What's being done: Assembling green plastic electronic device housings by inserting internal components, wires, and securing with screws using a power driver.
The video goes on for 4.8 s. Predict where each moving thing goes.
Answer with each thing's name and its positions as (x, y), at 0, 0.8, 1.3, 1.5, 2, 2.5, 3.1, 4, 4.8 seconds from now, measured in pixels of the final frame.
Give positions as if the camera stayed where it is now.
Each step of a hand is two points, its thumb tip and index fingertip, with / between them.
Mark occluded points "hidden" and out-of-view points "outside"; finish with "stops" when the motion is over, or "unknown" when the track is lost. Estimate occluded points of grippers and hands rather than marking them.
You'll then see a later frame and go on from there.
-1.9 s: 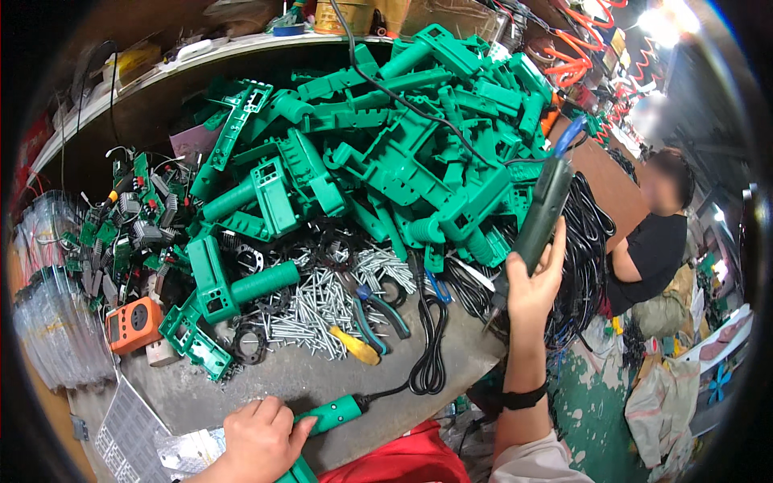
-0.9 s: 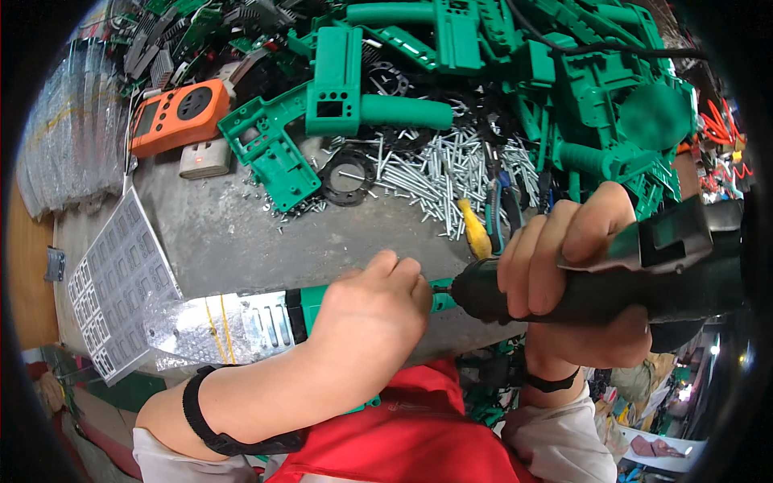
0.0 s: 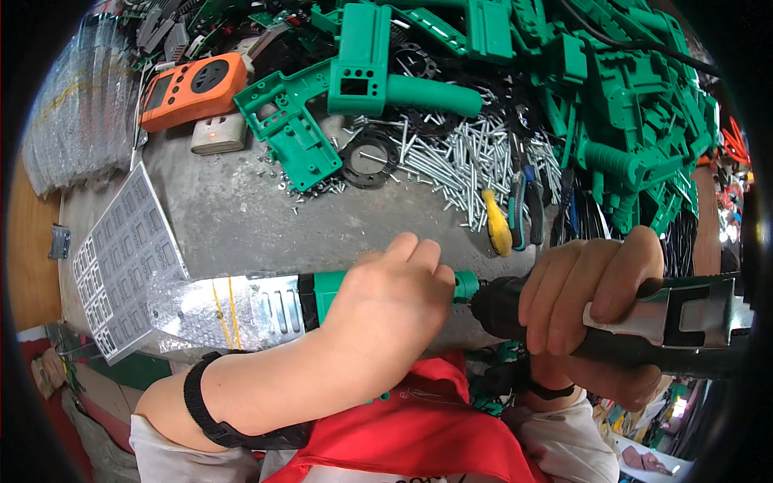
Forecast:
dark green electric screwdriver: (628, 326) (418, 374) (408, 215) (509, 450) outside outside (489, 475) (527, 256) (519, 256)
green pipe welder with wrapped silver plate: (329, 299) (367, 299) (365, 280) (363, 256) (363, 254) (364, 254) (359, 258) (346, 306) (347, 307)
left hand: (422, 306)/(426, 292) (377, 376)/(402, 354) (377, 365)/(405, 338) (379, 361)/(410, 301) (373, 342)/(401, 307) (375, 361)/(404, 306) (384, 325)/(399, 309) (322, 346)/(298, 274) (325, 350)/(302, 280)

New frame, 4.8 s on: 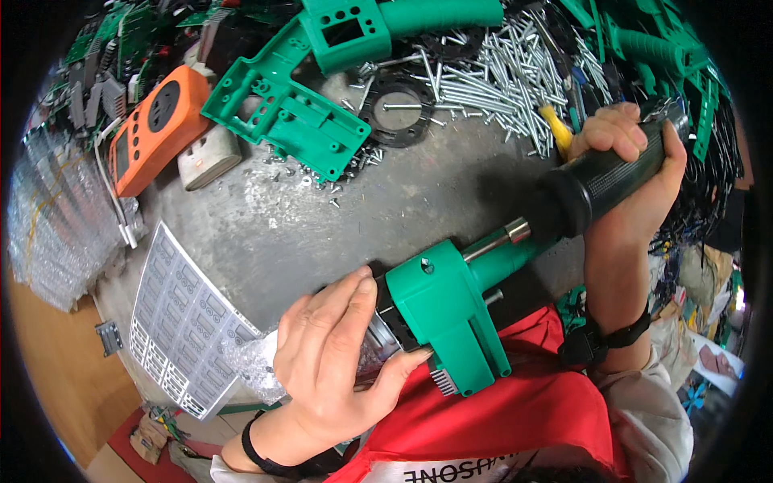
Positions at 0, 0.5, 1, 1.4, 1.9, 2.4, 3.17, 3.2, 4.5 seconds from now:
dark green electric screwdriver: (600, 179) (598, 175) (607, 206) (603, 213) (613, 221) (598, 205) (611, 223) (601, 223) (664, 111)
green pipe welder with wrapped silver plate: (432, 296) (430, 296) (424, 293) (425, 294) (433, 289) (437, 319) (446, 319) (436, 318) (416, 308)
left hand: (420, 348)/(372, 286) (417, 346)/(364, 286) (416, 343)/(357, 290) (418, 346)/(362, 292) (426, 345)/(364, 282) (429, 370)/(374, 321) (432, 370)/(382, 319) (432, 370)/(380, 318) (413, 356)/(358, 305)
right hand: (672, 131)/(636, 111) (673, 126)/(636, 103) (688, 177)/(660, 152) (682, 180)/(654, 163) (694, 183)/(667, 164) (683, 144)/(647, 127) (687, 153)/(656, 142) (685, 152)/(654, 142) (672, 144)/(687, 127)

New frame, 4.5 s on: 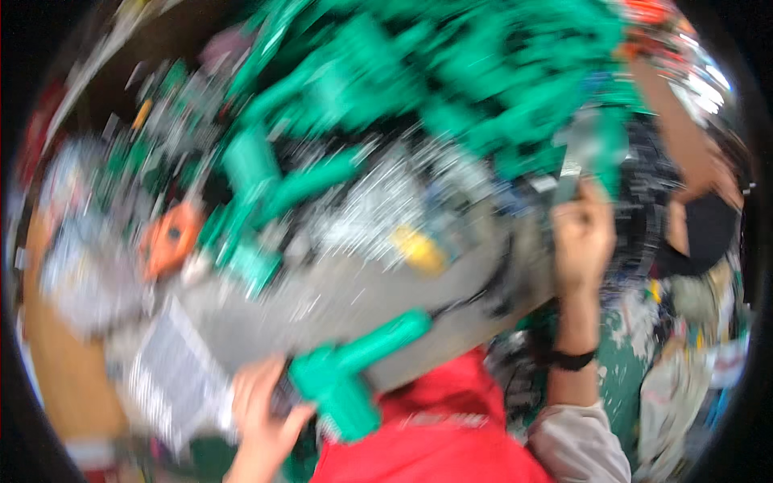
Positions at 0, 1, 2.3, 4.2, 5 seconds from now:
green pipe welder with wrapped silver plate: (320, 374) (391, 334) (316, 372) stops
orange pneumatic screwdriver: hidden (621, 54) (492, 247) hidden (734, 157)
right hand: (565, 208)/(582, 183) (644, 64)/(651, 68) (571, 174)/(538, 165) unknown

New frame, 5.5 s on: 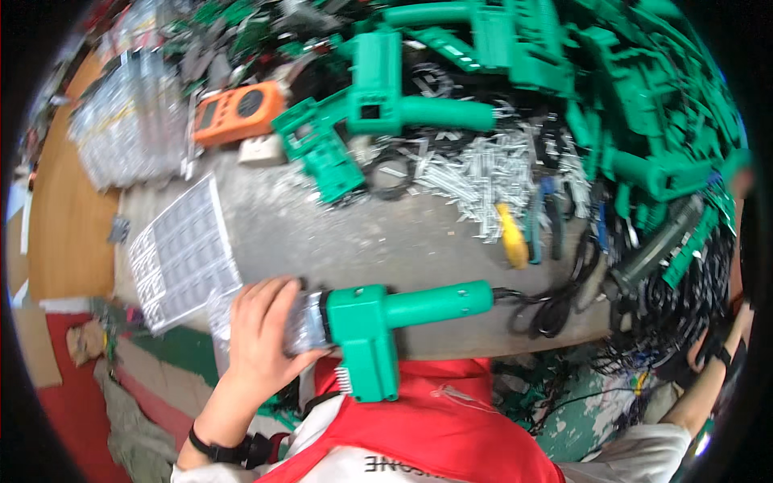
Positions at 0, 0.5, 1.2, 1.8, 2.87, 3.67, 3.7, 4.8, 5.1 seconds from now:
green pipe welder with wrapped silver plate: (358, 316) (358, 298) (351, 293) stops
sheet of gray panel labels: (184, 254) (184, 254) (184, 254) (184, 254) (190, 259) (176, 278) (177, 277) (176, 243) (171, 257)
gray control panel label: hidden hidden hidden hidden (185, 318) (185, 318) (185, 318) (208, 273) (241, 310)
white strip of green dot stickers: hidden hidden (274, 351) (258, 358) (273, 361) stops
left hand: (325, 352)/(293, 286) (300, 319)/(291, 289) (275, 374)/(264, 340) (281, 366)/(276, 355) (141, 268)/(124, 235) (157, 359)/(159, 336) (169, 358)/(163, 337) (144, 342)/(115, 324) (214, 359)/(193, 357)

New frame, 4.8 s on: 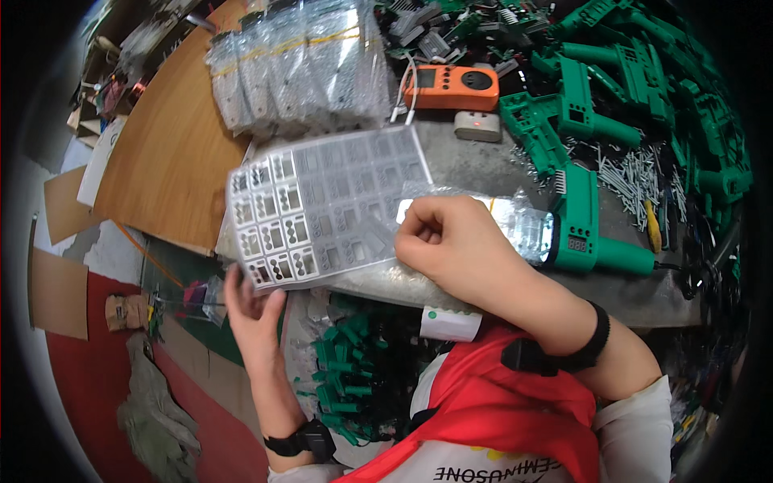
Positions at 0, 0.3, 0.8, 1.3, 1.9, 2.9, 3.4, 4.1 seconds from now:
green pipe welder with wrapped silver plate: (575, 239) (575, 239) (575, 239) (570, 248) (566, 248) (559, 255) (559, 253) (549, 252)
sheet of gray panel labels: (332, 208) (354, 206) stops
gray control panel label: (382, 235) (424, 273) (523, 294) (573, 268) (566, 267) (554, 277) (553, 274) (534, 269)
left hand: (278, 293)/(239, 268) (427, 299)/(427, 282) (551, 278)/(543, 262) (532, 287)/(545, 218) (533, 287)/(543, 218) (527, 296)/(556, 262) (538, 283)/(556, 263) (533, 286)/(567, 243)
right hand: (400, 246)/(406, 245) (461, 288)/(463, 296) (561, 292)/(565, 290) (600, 250)/(599, 268) (592, 249)/(594, 266) (585, 263)/(597, 254) (587, 254)/(601, 255) (630, 275)/(642, 240)

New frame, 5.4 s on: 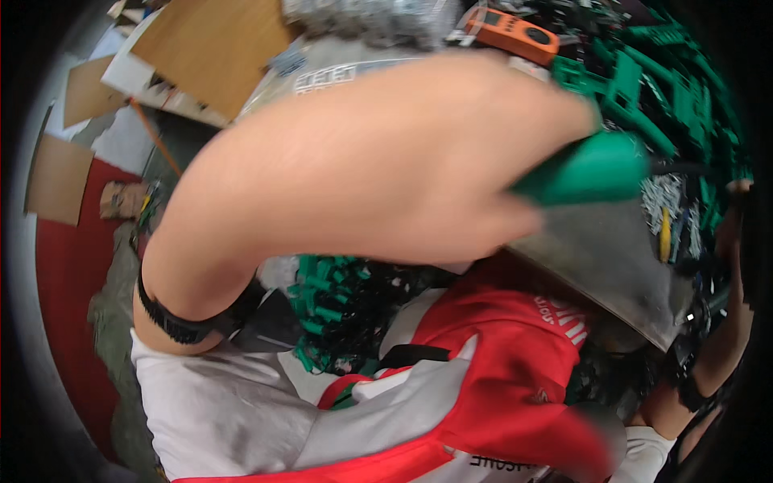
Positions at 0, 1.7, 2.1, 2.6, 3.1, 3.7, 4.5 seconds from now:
green pipe welder with wrapped silver plate: (550, 175) (306, 309) hidden hidden hidden hidden hidden
bubble-wrapped heating plate with red wires: hidden hidden outside outside (434, 124) (521, 169) (563, 192)
black plastic ring: (614, 147) (614, 147) (614, 147) (614, 147) (630, 148) (640, 234) (649, 253)
left hand: (517, 196)/(564, 150) (269, 317)/(269, 315) outside outside (477, 52)/(488, 43) (503, 208)/(577, 171) (556, 232)/(603, 190)
right hand: (726, 207)/(728, 200) (495, 329)/(494, 310) (517, 367)/(511, 330) (635, 223)/(633, 203) (631, 182)/(636, 170) (645, 250)/(641, 244) (646, 270)/(649, 256)

